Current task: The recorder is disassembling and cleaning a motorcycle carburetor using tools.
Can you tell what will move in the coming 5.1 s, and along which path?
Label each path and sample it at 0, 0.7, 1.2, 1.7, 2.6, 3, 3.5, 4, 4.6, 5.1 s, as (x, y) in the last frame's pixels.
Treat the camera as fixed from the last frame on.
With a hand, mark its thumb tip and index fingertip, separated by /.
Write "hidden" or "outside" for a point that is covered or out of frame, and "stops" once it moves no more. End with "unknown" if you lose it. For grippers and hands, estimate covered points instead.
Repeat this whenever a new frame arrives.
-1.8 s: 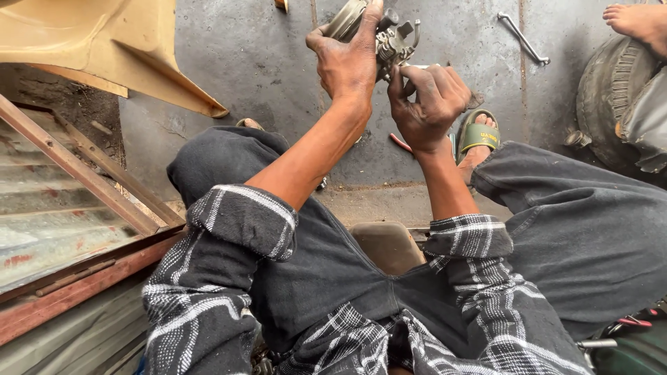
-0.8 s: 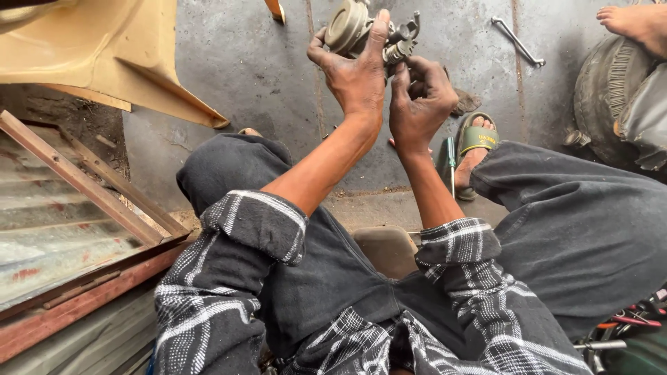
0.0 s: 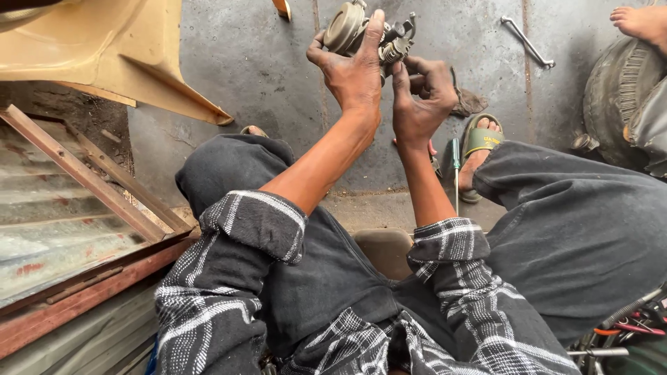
metal motorcycle carburetor: (370, 37) (368, 43) (368, 62) (369, 76) (400, 53) (416, 62) (466, 80) (462, 49) (435, 92) (444, 94)
small brass jet: hidden (408, 57) (395, 106) (395, 106) hidden hidden hidden hidden hidden hidden
left hand: (378, 18)/(329, 29) (374, 24)/(325, 34) (354, 40)/(318, 41) (354, 49)/(324, 42) (386, 21)/(372, 12) (400, 18)/(402, 20) (482, 36)/(461, 45) (401, 11)/outside (407, 21)/(454, 38) (423, 13)/(453, 46)
right hand: (399, 62)/(406, 60) (423, 55)/(420, 55) (436, 82)/(433, 81) (399, 159)/(399, 162) (479, 10)/outside (468, 96)/(458, 13) (483, 118)/(480, 9) (484, 71)/outside (446, 104)/(470, 52) (449, 122)/(477, 35)

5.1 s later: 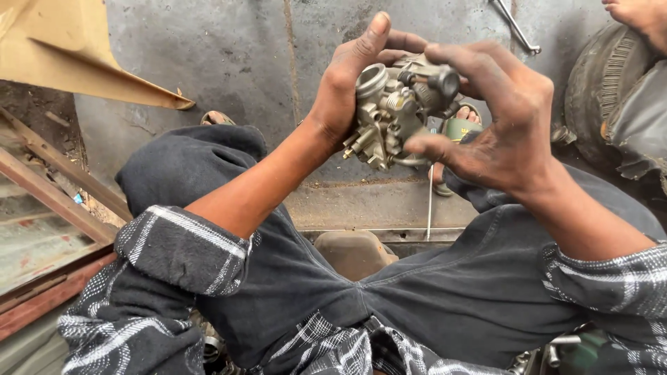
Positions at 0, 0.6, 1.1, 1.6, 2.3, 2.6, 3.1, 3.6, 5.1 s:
metal motorcycle carburetor: (401, 109) (399, 109) (396, 108) (403, 108) (405, 107) (405, 107) (400, 111) (399, 113) (446, 70)
left hand: (377, 14)/(420, 47) (369, 22)/(425, 37) (363, 5)/(423, 37) (368, 9)/(427, 42) (374, 10)/(427, 43) (364, 22)/(426, 32) (370, 39)/(429, 47) (366, 37)/(433, 52) (433, 108)/(461, 23)
right hand: (400, 147)/(434, 47) (390, 159)/(434, 53) (398, 137)/(431, 87) (415, 120)/(455, 45) (431, 113)/(456, 39) (415, 149)/(450, 51) (392, 174)/(439, 94) (403, 159)/(440, 93) (522, 82)/(489, 115)

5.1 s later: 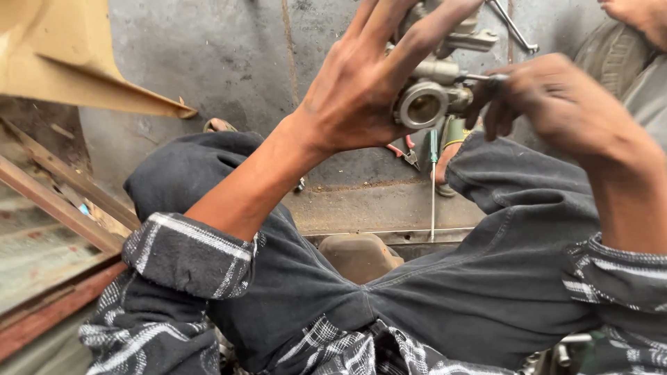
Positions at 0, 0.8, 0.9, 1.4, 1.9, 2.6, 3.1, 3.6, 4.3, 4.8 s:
left hand: (425, 106)/(444, 21) (431, 111)/(450, 18) (431, 107)/(444, 11) (425, 113)/(454, 39) (415, 112)/(448, 30) (415, 115)/(444, 21) (430, 125)/(437, 14) (437, 114)/(453, 29) (423, 117)/(455, 29) (426, 112)/(459, 33)
right hand: (509, 78)/(481, 112) (479, 72)/(454, 94) (479, 68)/(446, 101) (466, 82)/(447, 90) (471, 73)/(452, 88) (470, 72)/(464, 100) (470, 71)/(467, 102) (468, 78)/(459, 96) (471, 75)/(456, 90) (468, 83)/(457, 93)

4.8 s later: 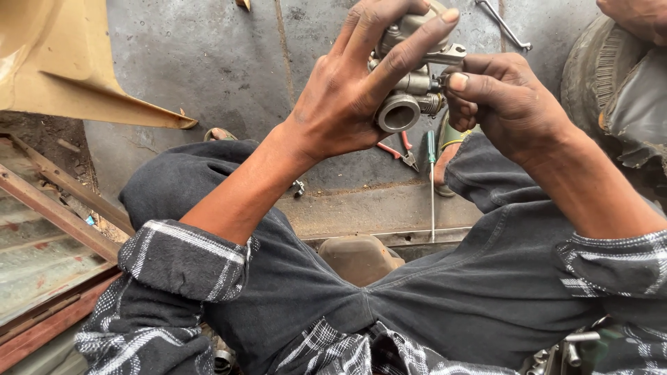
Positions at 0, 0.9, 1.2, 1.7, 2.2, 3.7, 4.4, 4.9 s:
metal motorcycle carburetor: (412, 71) (392, 53) (387, 56) (386, 44) (372, 31) (354, 56) (381, 56) (389, 52)
left hand: (415, 111)/(438, 32) (333, 30)/(393, 19) (310, 32)/(401, 37) (309, 21)/(401, 19) (337, 35)/outside (302, 41)/outside (386, 131)/outside (415, 133)/outside
right hand: (455, 80)/(446, 90) (413, 112)/(436, 9) (411, 94)/(439, 15) (393, 142)/(402, 91) (421, 85)/(402, 72) (392, 161)/(384, 84) (413, 151)/(399, 76) (415, 103)/(408, 77)

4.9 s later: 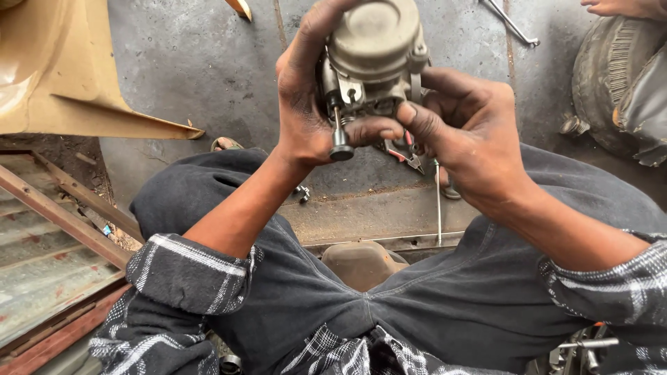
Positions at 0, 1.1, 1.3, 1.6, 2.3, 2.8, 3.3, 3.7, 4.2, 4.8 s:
metal motorcycle carburetor: (370, 65) (440, 89) (455, 97) (470, 101) (443, 81) (455, 88) (413, 64) (437, 83) (428, 101) (436, 103)
left hand: (399, 143)/(354, 4) (435, 154)/(374, 17) (433, 172)/(385, 27) (449, 175)/(422, 35) (442, 163)/(371, 21) (424, 164)/(385, 34) (423, 140)/(340, 3) (428, 165)/(384, 15) (427, 173)/(380, 47) (424, 170)/(384, 65)
right hand: (400, 112)/(393, 86) (478, 85)/(415, 87) (505, 98)/(421, 80) (519, 84)/(415, 50) (500, 107)/(433, 97) (488, 90)/(453, 91) (478, 152)/(448, 42) (474, 140)/(503, 2) (459, 104)/(479, 20) (470, 117)/(497, 28)

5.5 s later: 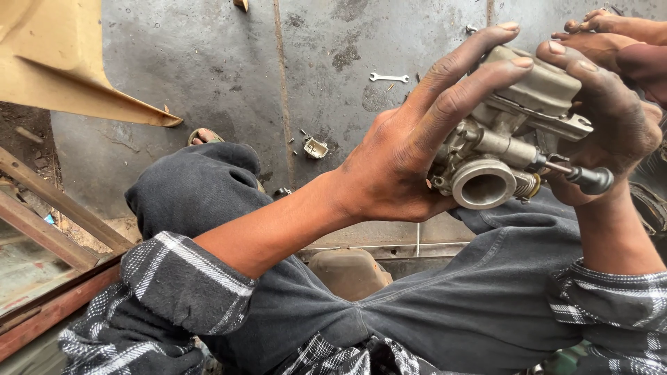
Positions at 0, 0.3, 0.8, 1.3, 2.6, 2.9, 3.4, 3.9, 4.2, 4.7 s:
metal motorcycle carburetor: (509, 128) (513, 115) (496, 104) (484, 118) (484, 75) (484, 74) (500, 113) (497, 120) (498, 122) (485, 109)
left hand: (483, 196)/(498, 82) (482, 180)/(495, 70) (479, 177)/(488, 57) (481, 207)/(489, 64) (481, 137)/(453, 16) (500, 149)/(460, 4) (498, 197)/(482, 32) (493, 181)/(481, 60) (483, 184)/(480, 73) (480, 169)/(467, 53)
right hand: (532, 133)/(564, 60) (530, 164)/(571, 61) (539, 159)/(489, 81) (513, 162)/(457, 92) (525, 148)/(523, 80) (477, 148)/(518, 85) (526, 185)/(600, 31) (547, 148)/(508, 86) (526, 129)/(512, 77) (493, 139)/(480, 108)

